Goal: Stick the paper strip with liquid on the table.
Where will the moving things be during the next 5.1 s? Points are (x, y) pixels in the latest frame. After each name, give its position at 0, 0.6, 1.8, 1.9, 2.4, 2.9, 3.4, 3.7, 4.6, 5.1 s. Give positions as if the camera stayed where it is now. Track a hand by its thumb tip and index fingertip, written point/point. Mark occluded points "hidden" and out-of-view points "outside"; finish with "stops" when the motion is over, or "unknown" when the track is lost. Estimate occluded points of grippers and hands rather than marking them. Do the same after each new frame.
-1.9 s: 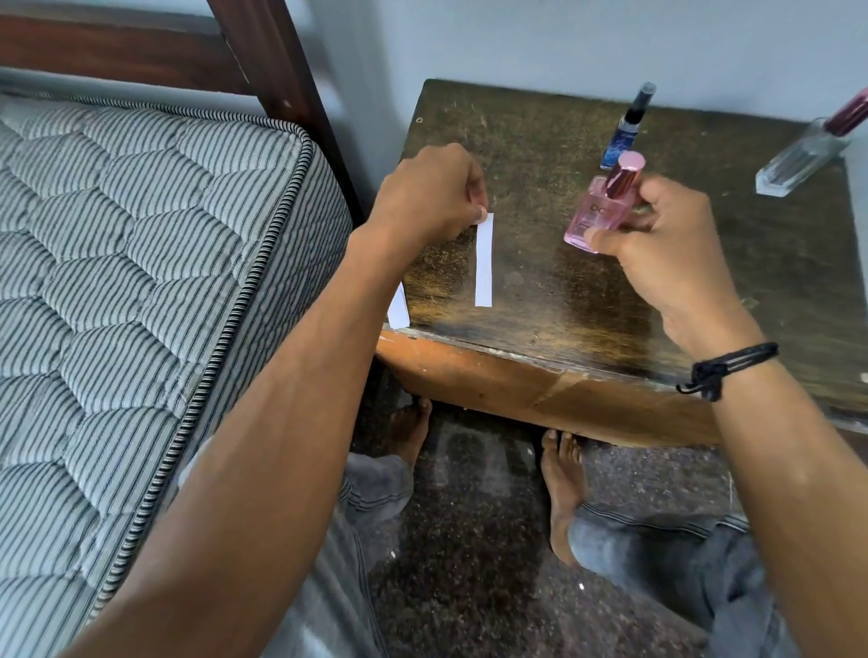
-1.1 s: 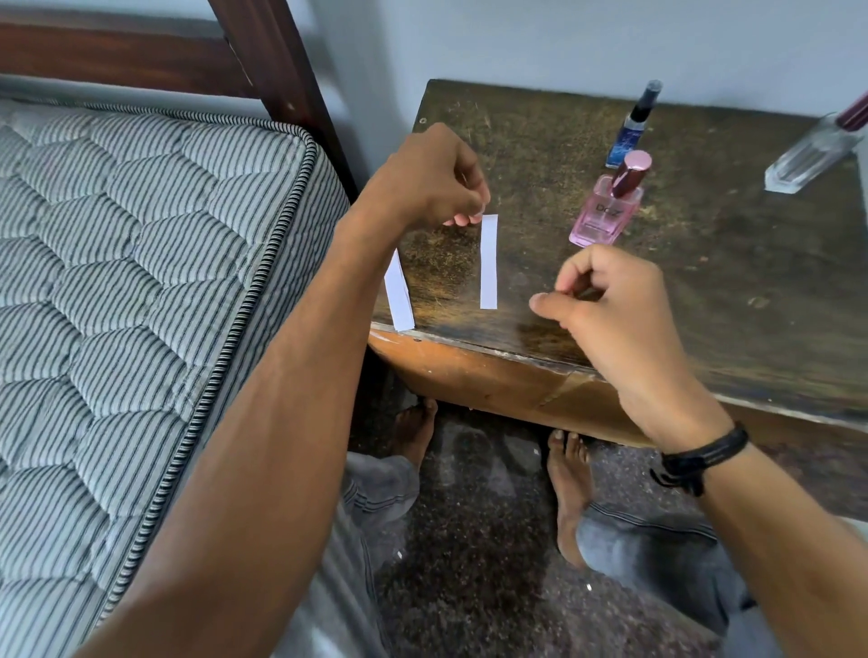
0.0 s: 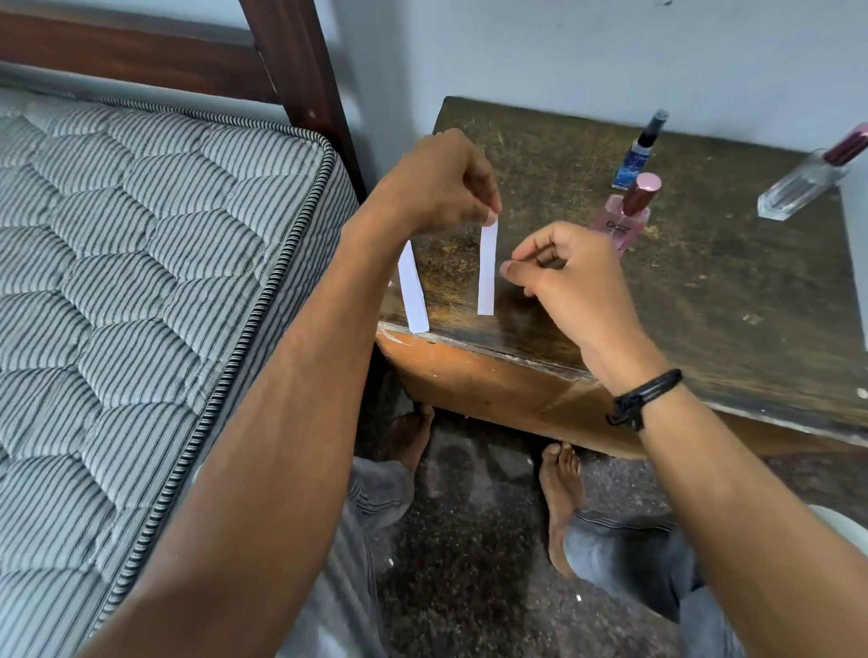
white paper strip: (487, 267) (432, 276) (429, 210) (431, 201) (447, 172) (450, 169) (453, 168) (459, 169) (457, 169) (452, 158)
left hand: (492, 219)/(497, 212) (476, 217)/(481, 206) (434, 213)/(441, 200) (443, 220)/(447, 206) (463, 204)/(450, 194) (464, 198)/(450, 188) (465, 193)/(454, 185) (469, 197)/(455, 187) stops
right hand: (502, 263)/(511, 258) (475, 221)/(485, 212) (479, 177)/(478, 173) (477, 172)/(474, 166) (483, 150)/(480, 150) (489, 149)/(484, 143) (493, 143)/(490, 143) (494, 144)/(489, 145) (508, 140)/(498, 140) (503, 152)/(494, 149)

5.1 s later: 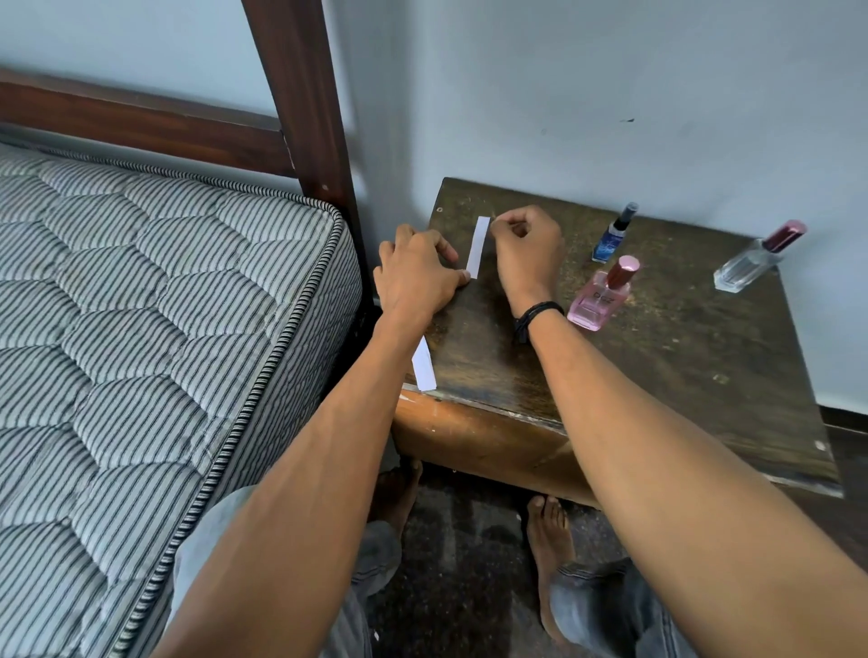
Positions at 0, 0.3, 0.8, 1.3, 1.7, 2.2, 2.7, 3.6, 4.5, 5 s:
pink perfume bottle: (601, 296) (601, 296) (601, 296) (601, 296) (607, 297) (590, 292) (553, 247) (487, 201) stops
left hand: (471, 270)/(455, 259) (469, 267)/(456, 259) (467, 276)/(458, 260) (449, 246)/(466, 242) (515, 277)/(545, 286) (551, 291)/(558, 283) (503, 272)/(529, 241) (446, 262)/(467, 203) (450, 259)/(463, 208) (406, 240)/(441, 239)
right hand: (500, 229)/(492, 226) (485, 262)/(480, 260) (511, 360)/(511, 360) (622, 358)/(631, 351) (592, 332)/(601, 306) (574, 318)/(581, 301) (540, 271)/(547, 255) (484, 226)/(487, 212) (479, 235)/(500, 194) (511, 280)/(516, 257)

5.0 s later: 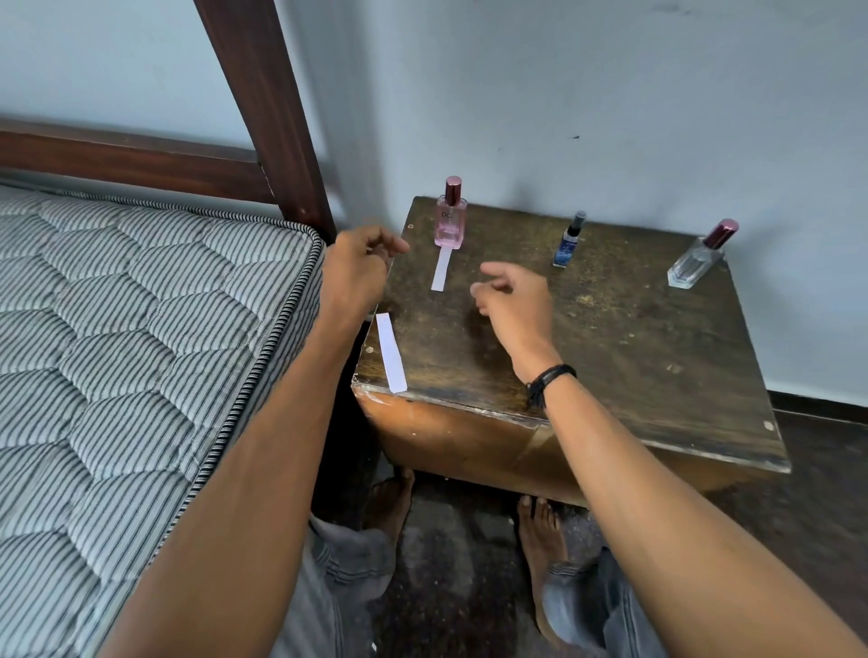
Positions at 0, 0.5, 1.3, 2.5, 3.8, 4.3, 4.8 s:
white paper strip: hidden hidden hidden (411, 312) (430, 301) (425, 308) (424, 308)
left hand: (375, 255)/(406, 252) (347, 292)/(377, 291) (374, 332)/(378, 307) (391, 336)/(389, 305) (407, 322)/(404, 311) (389, 315)/(398, 306) (389, 313)/(399, 292)
right hand: (474, 287)/(478, 266) (437, 342)/(429, 336) (396, 381)/(392, 347) (417, 317)/(414, 311) (440, 300)/(434, 298) (428, 312)/(427, 306) (432, 308)/(430, 309)

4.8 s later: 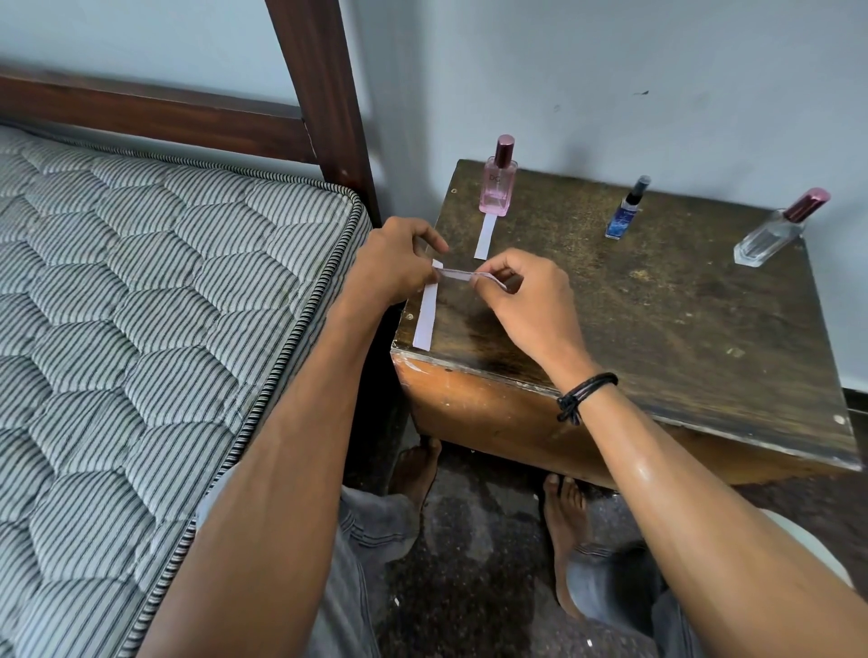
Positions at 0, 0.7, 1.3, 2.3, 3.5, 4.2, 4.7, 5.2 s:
white paper strip: (468, 275) (482, 267) (512, 250) (547, 242) (591, 270) (628, 265) (643, 278) (641, 299)
white paper strip: (426, 312) (433, 305) (441, 296) (456, 311) (480, 295) stops
left hand: (430, 280)/(442, 258) (435, 272)/(451, 258) (427, 267)/(446, 249) (449, 277)/(445, 267) (524, 254)/(530, 257) (554, 251)/(555, 253) (557, 261)/(562, 262) (552, 261)/(550, 270)
right hand: (477, 276)/(475, 276) (485, 269)/(487, 275) (513, 261)/(512, 266) (535, 250)/(534, 250) (557, 283)/(547, 272) (588, 277)/(588, 268) (588, 300)/(592, 290) (581, 314)/(585, 306)

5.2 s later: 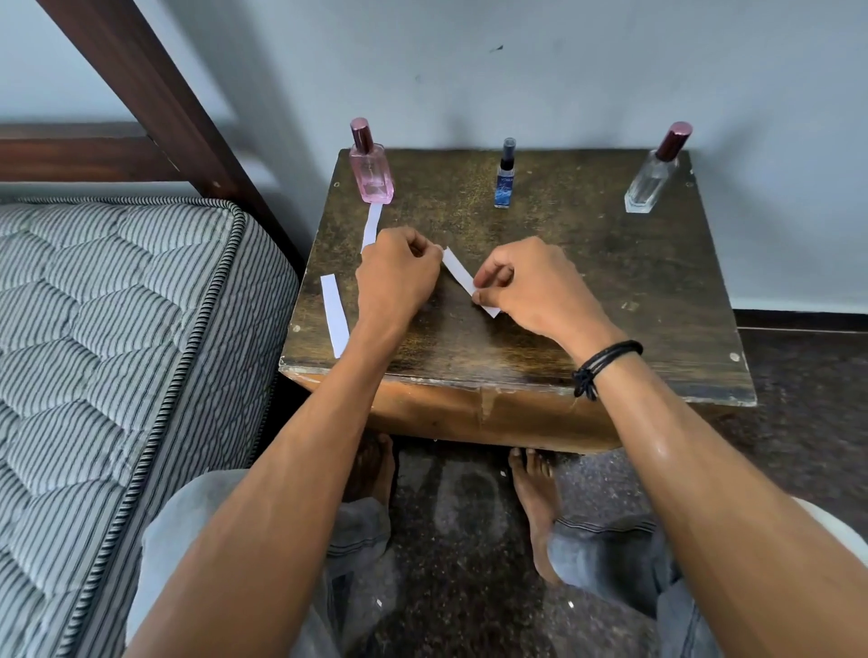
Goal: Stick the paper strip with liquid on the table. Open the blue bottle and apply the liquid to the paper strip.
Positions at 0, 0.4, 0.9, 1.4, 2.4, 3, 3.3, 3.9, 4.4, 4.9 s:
white paper strip: (468, 281) (465, 290) (431, 287) stops
small blue spray bottle: (505, 180) (505, 180) (505, 180) (508, 180) (454, 230) (450, 237) (451, 237) (449, 232) (448, 232) (469, 224)
small clear bottle cap: (509, 147) (509, 147) (509, 147) (512, 154) (434, 192) hidden hidden hidden hidden hidden
left hand: (433, 244)/(436, 253) (426, 251)/(433, 255) (405, 227)/(412, 233) (407, 229)/(414, 237) (440, 207)/(438, 200) (428, 206)/(426, 209) (428, 204)/(424, 212) (415, 201)/(419, 206) (414, 203)/(418, 211) (357, 181)/(362, 192)
right hand: (472, 294)/(477, 284) (478, 270)/(481, 273) (486, 196)/(516, 172) (487, 190)/(501, 193) (442, 241)/(458, 255) (431, 237)/(431, 225) (433, 239)/(432, 226) (434, 233)/(434, 220) (433, 228)/(434, 224) (453, 221)/(457, 227)

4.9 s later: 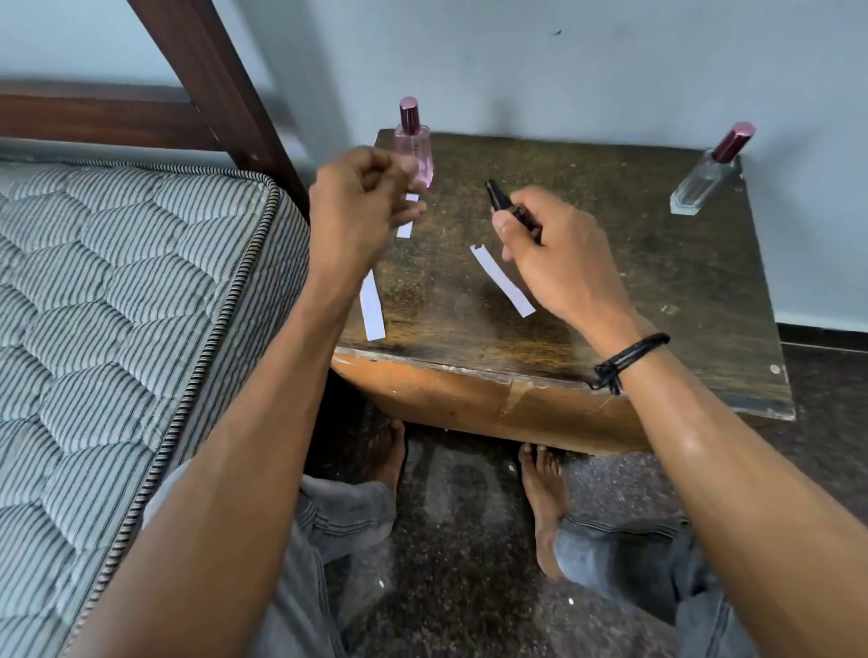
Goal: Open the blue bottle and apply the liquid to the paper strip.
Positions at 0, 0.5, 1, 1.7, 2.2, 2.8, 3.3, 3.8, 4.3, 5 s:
white paper strip: (503, 281) (503, 281) (503, 281) (503, 281) (502, 283) (501, 285) (498, 266) (484, 260) (474, 262) (445, 264)
small blue spray bottle: (515, 214) (522, 220) (514, 224) (517, 212) (516, 210) (517, 212) (528, 212) (530, 217) (530, 244) (509, 273)
left hand: (406, 163)/(409, 174) (444, 233)/(439, 229) (434, 254)/(437, 243) (473, 243)/(465, 230) (489, 256)/(473, 243) (479, 242)/(480, 233) (475, 221)/(477, 218) (467, 215)/(472, 212) (468, 219)/(469, 213) (458, 234)/(459, 228)
right hand: (501, 210)/(501, 216) (507, 215)/(507, 221) (493, 226)/(508, 212) (494, 211)/(506, 191) (494, 209)/(506, 191) (496, 210)/(507, 182) (502, 208)/(509, 173) (505, 210)/(506, 184) (507, 241)/(502, 213) (488, 265)/(481, 245)

